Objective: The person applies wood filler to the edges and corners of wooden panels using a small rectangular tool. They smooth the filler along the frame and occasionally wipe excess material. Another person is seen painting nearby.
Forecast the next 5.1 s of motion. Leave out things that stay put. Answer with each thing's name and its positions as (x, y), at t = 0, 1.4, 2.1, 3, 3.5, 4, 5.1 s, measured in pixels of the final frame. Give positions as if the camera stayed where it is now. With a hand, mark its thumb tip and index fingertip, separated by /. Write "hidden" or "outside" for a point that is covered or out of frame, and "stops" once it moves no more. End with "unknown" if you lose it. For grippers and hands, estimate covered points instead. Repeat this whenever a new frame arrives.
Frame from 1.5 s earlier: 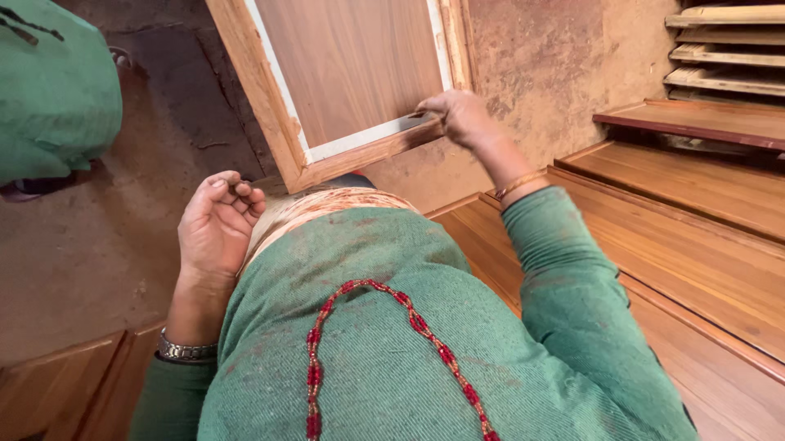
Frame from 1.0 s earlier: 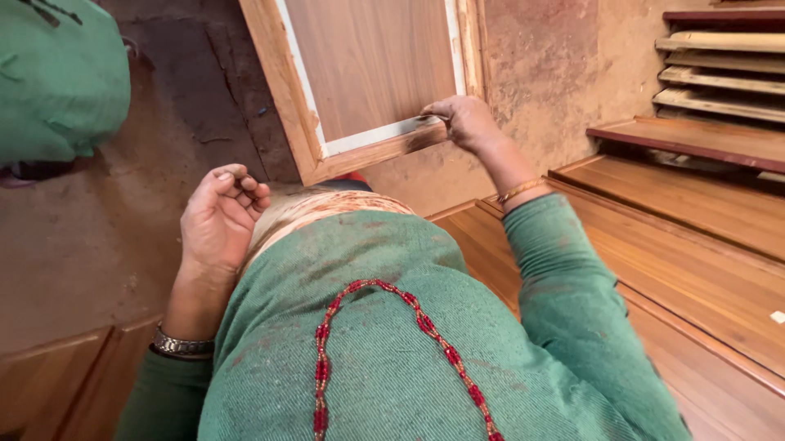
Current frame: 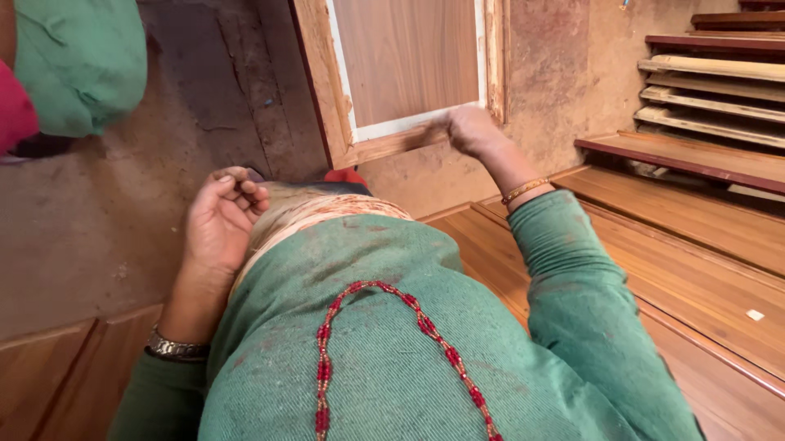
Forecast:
small rectangular putty scraper: (439, 126) (400, 140) (503, 101) (477, 105) (443, 118) (380, 134) (368, 138)
left hand: (224, 181)/(236, 176) (193, 185)/(205, 180) (226, 167)/(236, 162) (195, 136)/(207, 134) (169, 149)/(179, 147) (158, 144)/(173, 144) (163, 143)/(178, 141)
right hand: (446, 124)/(424, 119) (411, 137)/(389, 133) (499, 107)/(499, 93) (479, 110)/(480, 104) (443, 125)/(444, 118) (382, 142)/(380, 128) (400, 147)/(375, 126)

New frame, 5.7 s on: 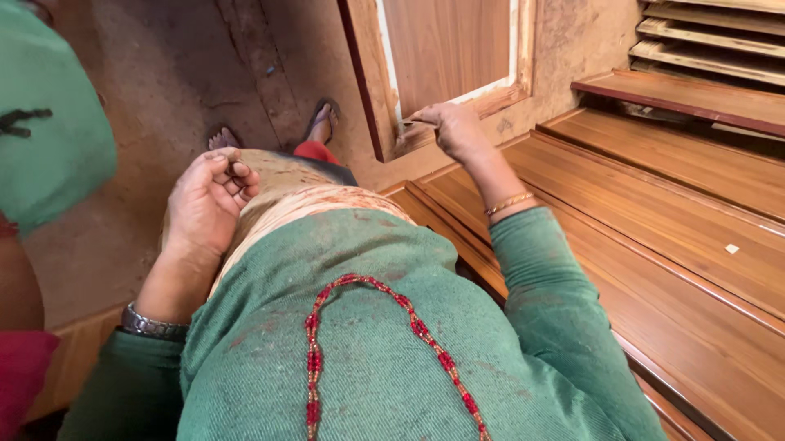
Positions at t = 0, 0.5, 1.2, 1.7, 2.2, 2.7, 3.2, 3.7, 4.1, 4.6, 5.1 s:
small rectangular putty scraper: (416, 127) (443, 129) (515, 73) (456, 95) (398, 122) (412, 118) (365, 91) (340, 100) (328, 99) (313, 109) (306, 114)
left hand: (218, 161)/(230, 157) (215, 150)/(226, 145) (222, 172)/(231, 166) (213, 167)/(224, 162) (199, 161)/(213, 157) (240, 128)/(259, 151) (368, 128)/(371, 134) (338, 134)/(343, 141) (328, 134)/(331, 143) (309, 144)/(314, 150) (302, 147)/(305, 155)
right hand: (418, 127)/(407, 124) (469, 126)/(457, 112) (515, 80)/(516, 65) (462, 106)/(461, 90) (404, 130)/(400, 115) (436, 107)/(428, 101) (395, 100)/(362, 104) (498, 119)/(512, 81) (466, 139)/(483, 97) (406, 168)/(424, 121) (382, 178)/(398, 133)

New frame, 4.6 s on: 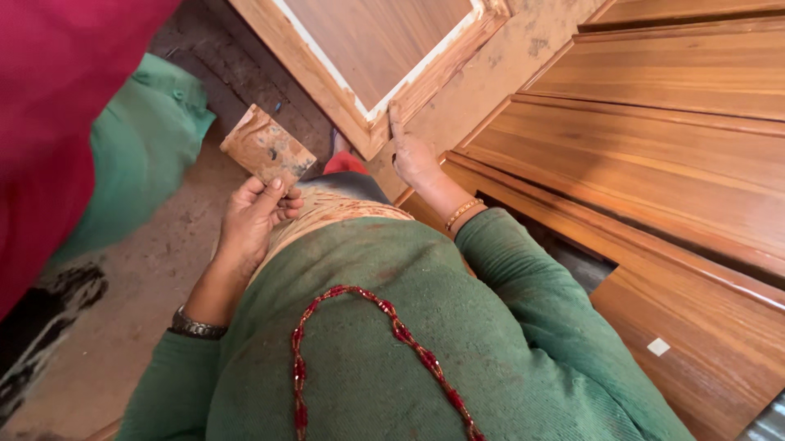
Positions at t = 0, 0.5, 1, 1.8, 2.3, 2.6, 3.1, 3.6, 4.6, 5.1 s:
small rectangular putty scraper: (267, 148) (263, 155) (267, 160) (293, 169) (264, 159) (265, 160) (258, 163) (262, 157) (313, 104) (446, 84)
left hand: (277, 181)/(287, 183) (271, 186)/(281, 191) (270, 191)/(277, 195) (287, 196)/(295, 203) (265, 189)/(275, 194) (266, 191)/(276, 197) (261, 193)/(270, 198) (263, 189)/(272, 193) (320, 132)/(328, 134) (439, 105)/(445, 108)
right hand: (403, 154)/(397, 102) (380, 175)/(374, 127) (380, 191)/(373, 150) (321, 163)/(287, 150) (391, 139)/(375, 130) (385, 142)/(371, 126) (375, 176)/(375, 135) (382, 174)/(381, 148) (465, 103)/(464, 86) (492, 67)/(496, 32)

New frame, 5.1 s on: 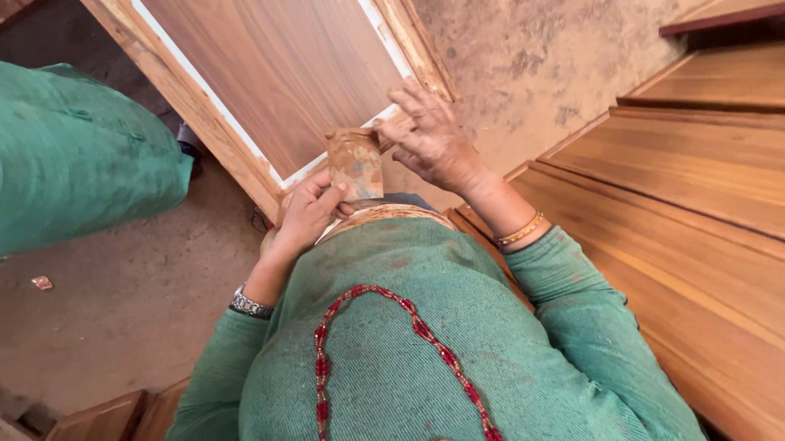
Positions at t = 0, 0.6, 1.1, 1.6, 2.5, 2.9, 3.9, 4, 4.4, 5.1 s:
small rectangular putty scraper: (355, 164) (356, 172) (301, 155) (286, 184) (299, 171) (301, 171) (316, 166) (319, 162) (326, 148) (356, 113)
left hand: (342, 184)/(353, 187) (340, 193)/(356, 188) (299, 188)/(307, 190) (288, 211)/(296, 209) (298, 198)/(309, 195) (302, 198)/(311, 195) (313, 192)/(324, 190) (315, 190)/(325, 186) (320, 173)/(330, 174) (342, 130)/(353, 128)
right hand: (396, 155)/(380, 126) (391, 148)/(378, 143) (455, 107)/(440, 85) (442, 100)/(422, 92) (469, 120)/(439, 101) (459, 133)/(443, 106) (467, 138)/(452, 103) (474, 157)/(460, 121) (448, 137)/(440, 97) (385, 81)/(350, 69)

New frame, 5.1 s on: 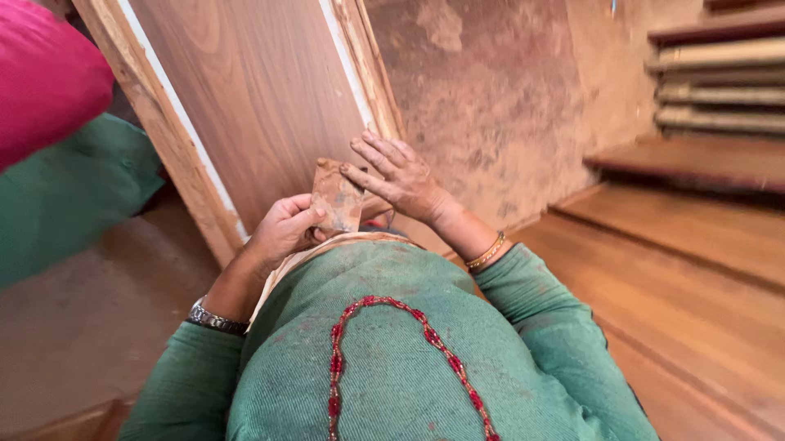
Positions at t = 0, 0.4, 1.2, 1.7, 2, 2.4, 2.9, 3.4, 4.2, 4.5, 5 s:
small rectangular putty scraper: (337, 196) (402, 201) (313, 216) (347, 233) (346, 226) (346, 253) (338, 257) (337, 272) (340, 256) (338, 259) (334, 260)
left hand: (321, 208)/(332, 208) (389, 214)/(398, 210) (329, 241)/(337, 243) (362, 249)/(364, 243) (364, 244)/(367, 238) (363, 266)/(364, 261) (356, 272)/(356, 267) (355, 286)/(355, 281) (359, 271)/(358, 265) (355, 275)/(356, 267) (349, 277)/(350, 270)
right hand: (370, 180)/(343, 165) (430, 176)/(415, 166) (409, 59)/(384, 34) (378, 9)/outside (388, 8)/outside outside (397, 27)/(363, 6) (385, 21)/outside (403, 42)/(366, 19) (404, 58)/(374, 41) (414, 107)/(400, 94)

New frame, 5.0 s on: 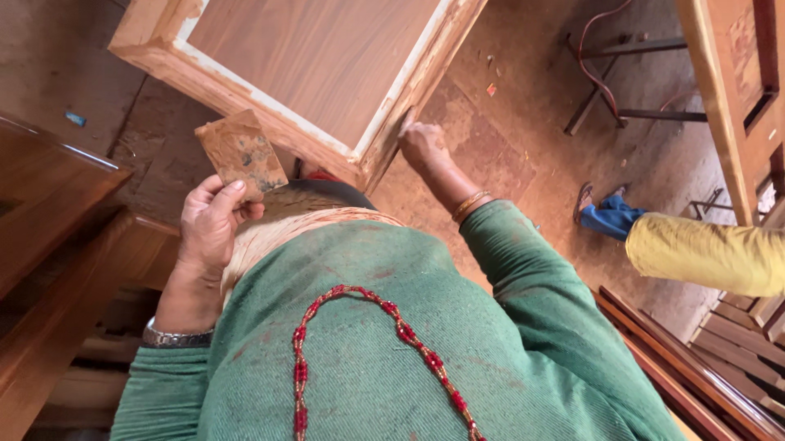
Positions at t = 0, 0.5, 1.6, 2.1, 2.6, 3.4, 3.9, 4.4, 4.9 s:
small rectangular putty scraper: (242, 153) (249, 149) (272, 154) (267, 160) (429, 153) outside outside outside outside
left hand: (238, 183)/(245, 178) (241, 177)/(250, 176) (258, 181)/(267, 179) (260, 186)/(268, 184) (414, 174)/(418, 175) (468, 20)/(469, 21) outside outside outside
right hand: (415, 134)/(416, 114) (381, 190)/(383, 165) (375, 205)/(370, 185) (404, 224)/(399, 218) (475, 150)/(475, 120) (453, 26)/(432, 8) outside outside outside

